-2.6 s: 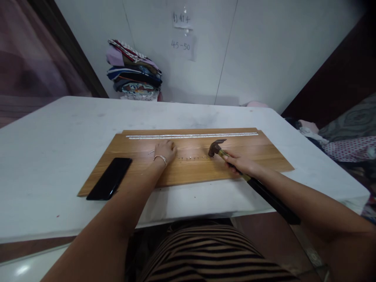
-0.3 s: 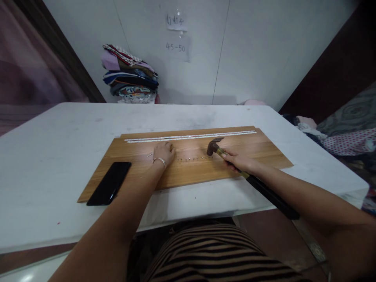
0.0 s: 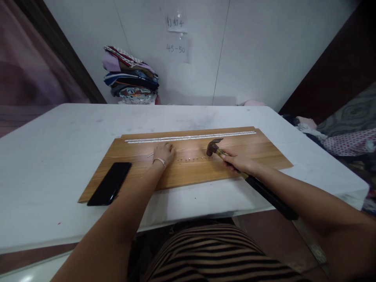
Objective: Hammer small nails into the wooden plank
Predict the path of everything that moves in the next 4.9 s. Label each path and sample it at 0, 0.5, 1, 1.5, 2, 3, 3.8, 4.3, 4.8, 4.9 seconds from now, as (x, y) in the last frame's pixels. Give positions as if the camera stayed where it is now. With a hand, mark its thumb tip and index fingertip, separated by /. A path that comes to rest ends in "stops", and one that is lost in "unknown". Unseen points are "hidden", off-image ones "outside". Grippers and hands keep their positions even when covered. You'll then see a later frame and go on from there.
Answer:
claw hammer with black and yellow handle: (248, 178) (222, 169) (172, 174) (174, 178) stops
left hand: (172, 148)/(173, 148) (211, 130)/(213, 142) (199, 138)/(199, 148) (205, 148)/(203, 156) stops
right hand: (220, 156)/(215, 155) (206, 146)/(201, 133) (238, 142)/(237, 141) (242, 145)/(243, 146) stops

